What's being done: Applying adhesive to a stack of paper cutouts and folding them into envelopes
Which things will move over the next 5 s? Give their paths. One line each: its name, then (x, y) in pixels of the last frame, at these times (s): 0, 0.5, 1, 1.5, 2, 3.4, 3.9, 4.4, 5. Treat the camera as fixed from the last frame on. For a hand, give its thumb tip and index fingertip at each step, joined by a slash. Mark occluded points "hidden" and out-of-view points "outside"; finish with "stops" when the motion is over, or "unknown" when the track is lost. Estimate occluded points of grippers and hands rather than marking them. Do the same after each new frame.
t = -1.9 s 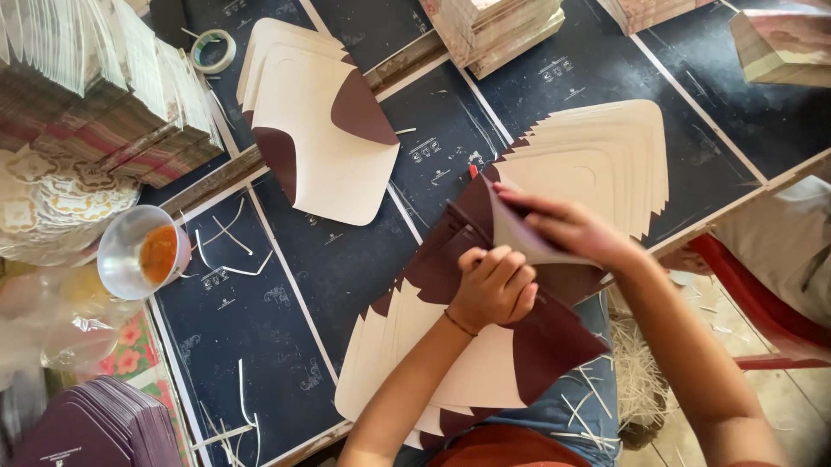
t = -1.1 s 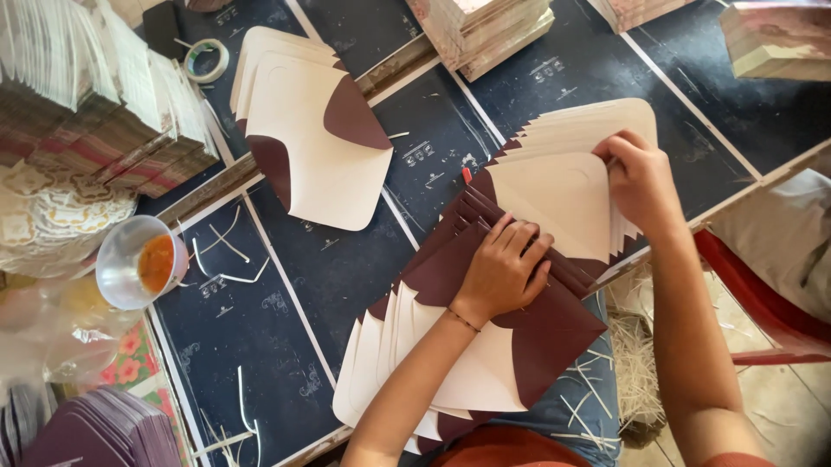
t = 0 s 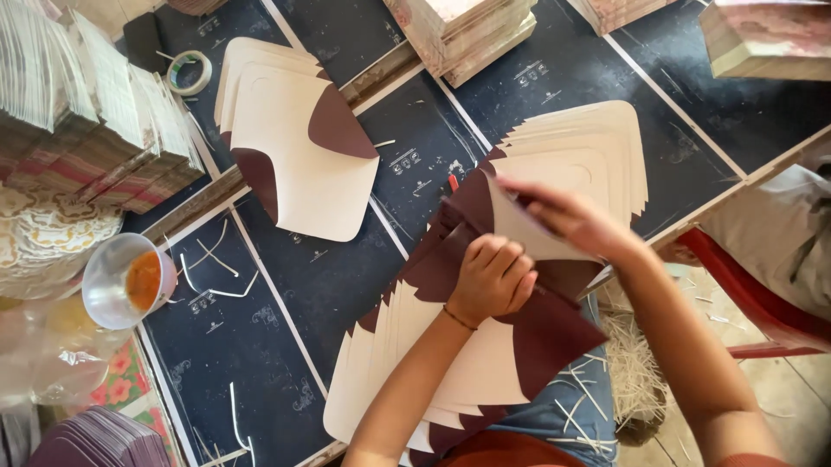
fanned stack of maroon and cream envelopes: (487, 287) (485, 289) (488, 281) (486, 281) (485, 281) (435, 338) (428, 340) (425, 343) (415, 343)
left hand: (536, 279)/(530, 263) (558, 258)/(545, 245) (537, 291)/(530, 268) (561, 246)/(551, 230) (566, 240)/(557, 228) (498, 303)/(479, 282) (490, 313)/(488, 291) (468, 346)/(474, 320) (476, 312)/(489, 288)
right hand: (530, 206)/(503, 186) (617, 170)/(597, 163) (501, 242)/(483, 214) (581, 181)/(550, 155) (572, 180)/(557, 155) (487, 266)/(486, 265) (508, 259)/(491, 243) (459, 288)/(442, 259) (585, 225)/(586, 219)

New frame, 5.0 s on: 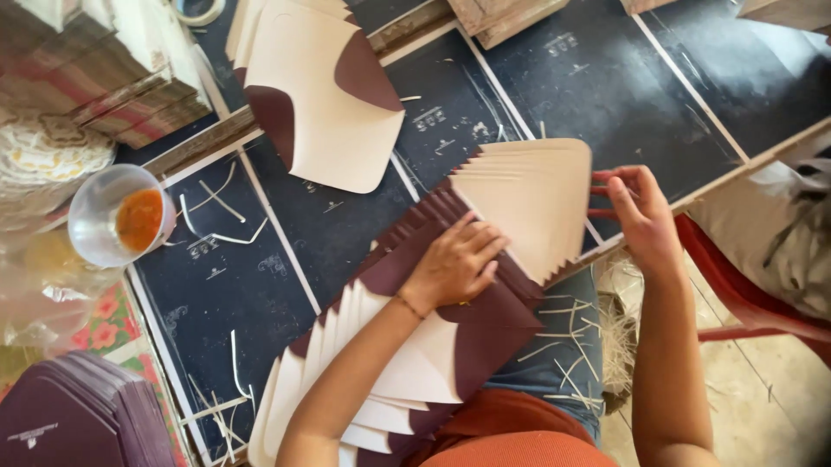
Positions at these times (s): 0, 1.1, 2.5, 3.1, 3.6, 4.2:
fanned stack of maroon and cream envelopes: (434, 291) (367, 319) stops
dark craft knife: hidden hidden (473, 294) (484, 287) (484, 294) (629, 177)
bunch of white tape backing strips: hidden hidden (496, 276) (501, 261) (505, 272) (642, 145)
left hand: (496, 263)/(512, 239) (423, 294)/(433, 273) (419, 299)/(441, 277) stops
right hand: (609, 183)/(608, 179) (429, 237)/(418, 219) (498, 305)/(487, 294) (508, 286)/(497, 277) (506, 303)/(494, 292) (623, 166)/(624, 143)

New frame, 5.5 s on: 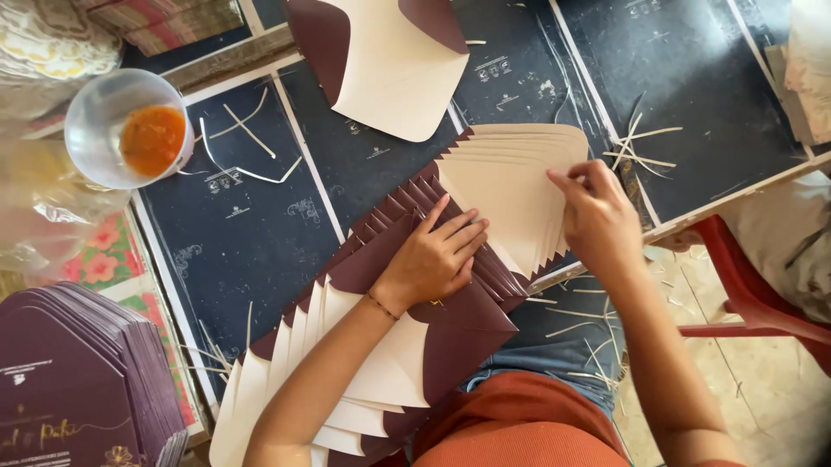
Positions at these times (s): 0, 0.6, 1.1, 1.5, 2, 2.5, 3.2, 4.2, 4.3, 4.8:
fanned stack of maroon and cream envelopes: (405, 285) (407, 290) (410, 289) (411, 289) (411, 287) (412, 283) (419, 279) stops
dark craft knife: (628, 182) (628, 182) (628, 182) (628, 182) (628, 182) (633, 183) (714, 177) (597, 254) (593, 254) (586, 253)
left hand: (476, 259)/(490, 234) (473, 281)/(473, 263) (490, 265)/(488, 245) (490, 262)/(487, 244) (492, 257)/(496, 236) (484, 250)/(519, 233) (494, 249)/(524, 230) (495, 259)/(517, 245) stops
right hand: (572, 200)/(553, 182) (475, 218)/(453, 189) (545, 188)/(533, 169) (498, 196)/(476, 175) (524, 202)/(517, 187) (618, 190)/(636, 166) (680, 177)/(703, 146) (571, 270)/(562, 249) stops

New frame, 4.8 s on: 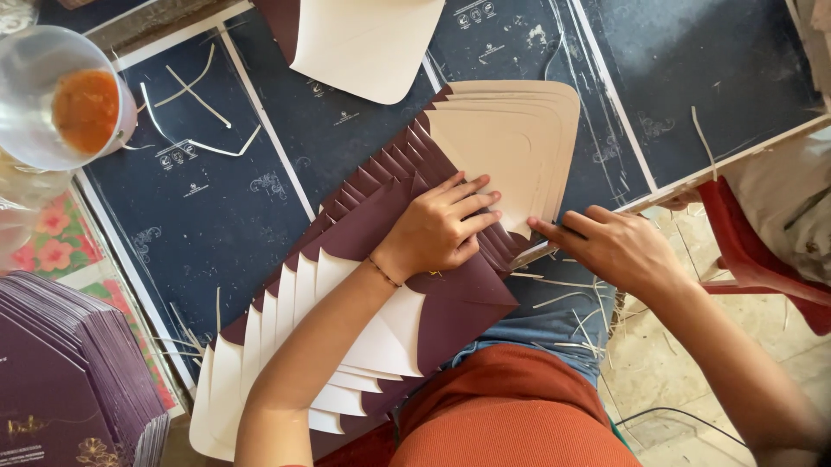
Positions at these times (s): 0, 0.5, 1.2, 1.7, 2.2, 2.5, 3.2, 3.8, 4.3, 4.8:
fanned stack of maroon and cream envelopes: (399, 259) (395, 260) (383, 268) (389, 262) (389, 264) (389, 265) (388, 266) (388, 272) (390, 262) (390, 261)
dark craft knife: (569, 231) (701, 124) (631, 172) stops
left hand: (474, 229)/(499, 215) (470, 214)/(486, 194) (483, 221)/(476, 206) (472, 238)/(475, 218) (487, 218)/(493, 196) (484, 214)/(492, 186) (482, 216)/(490, 189) (473, 251)/(476, 222) (486, 216)/(500, 188) (482, 212)/(498, 184)
right hand: (556, 241)/(546, 225) (676, 123)/(691, 93) (518, 151)/(491, 139) (476, 165)/(467, 145) (564, 134)/(547, 122) (535, 130)/(552, 114) (490, 162)/(508, 155) (487, 162)/(446, 132) (531, 130)/(539, 109) (534, 136)/(556, 114)

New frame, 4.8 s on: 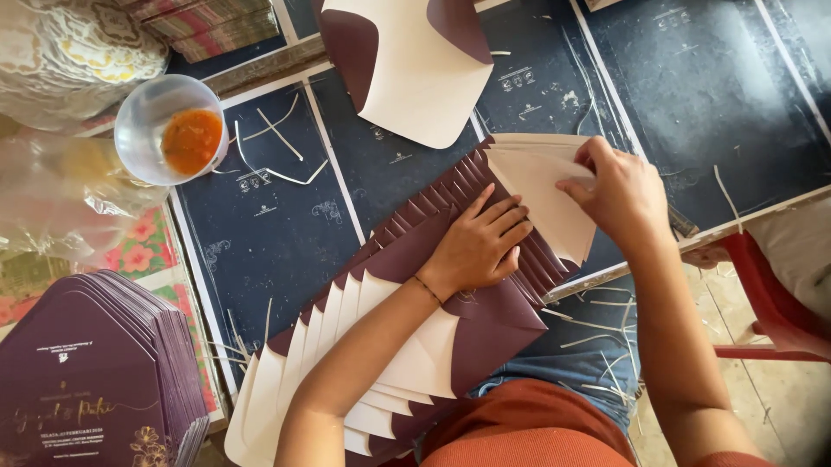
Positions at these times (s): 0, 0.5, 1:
left hand: (518, 248)/(534, 223) (519, 245)/(533, 221) (520, 269)/(523, 248)
right hand: (567, 184)/(587, 166) (552, 226)/(569, 198) (487, 224)/(477, 195)

